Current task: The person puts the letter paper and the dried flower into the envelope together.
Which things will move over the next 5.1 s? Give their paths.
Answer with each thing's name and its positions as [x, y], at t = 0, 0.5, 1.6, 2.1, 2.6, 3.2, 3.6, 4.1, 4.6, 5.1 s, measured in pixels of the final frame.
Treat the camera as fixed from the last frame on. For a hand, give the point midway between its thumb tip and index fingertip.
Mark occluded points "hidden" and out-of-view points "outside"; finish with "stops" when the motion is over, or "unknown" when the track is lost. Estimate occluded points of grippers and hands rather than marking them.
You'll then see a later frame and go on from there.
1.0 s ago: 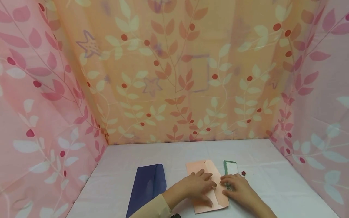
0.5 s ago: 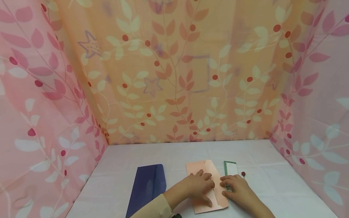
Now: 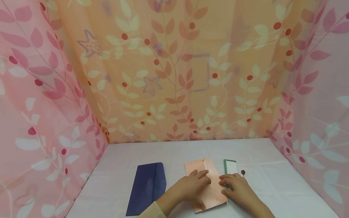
folded green and white letter paper: [232, 171] [232, 171] [232, 171] [232, 171] [231, 177] [230, 177] [232, 178] [234, 179] [236, 168] [221, 165]
right hand: [220, 190] [219, 190] [225, 178] [236, 180] [235, 183] [235, 183] [237, 181] [241, 180] [244, 169] [230, 163]

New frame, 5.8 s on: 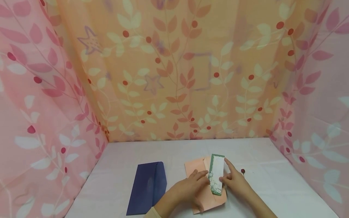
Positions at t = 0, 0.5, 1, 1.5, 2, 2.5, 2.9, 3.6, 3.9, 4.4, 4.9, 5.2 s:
folded green and white letter paper: [216, 174] [216, 176] [215, 178] [214, 180] [213, 181] [212, 181] [212, 182] [210, 181] [210, 181] [210, 182] [209, 181] hidden
right hand: [223, 169] [221, 172] [220, 174] [218, 176] [216, 177] [214, 178] [212, 180] [207, 181] [208, 182] [206, 183] [208, 183] [215, 183]

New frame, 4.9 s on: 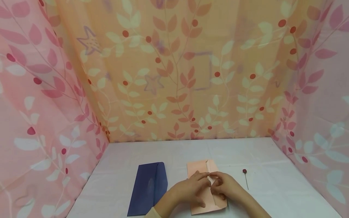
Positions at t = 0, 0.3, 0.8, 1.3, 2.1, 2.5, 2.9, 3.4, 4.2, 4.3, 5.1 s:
dried red flower with thin stem: [245, 176] [245, 176] [245, 176] [245, 176] [245, 176] [245, 175] [246, 174] [249, 169] [246, 169] [244, 168] [226, 171]
right hand: [210, 183] [216, 183] [228, 179] [237, 177] [246, 176] [244, 174] [245, 174] [249, 169] [245, 165] [243, 165] [225, 167]

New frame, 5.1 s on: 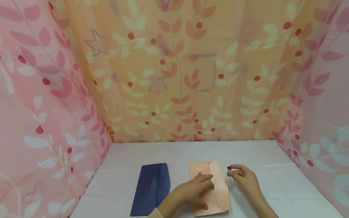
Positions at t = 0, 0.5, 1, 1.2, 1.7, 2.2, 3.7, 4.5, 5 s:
dried red flower with thin stem: [230, 173] [219, 175] [216, 178] [215, 178] [213, 180] [211, 180] hidden hidden hidden
right hand: [228, 169] [218, 172] [215, 175] [214, 176] [212, 178] [211, 179] [207, 184] [208, 183] [213, 183]

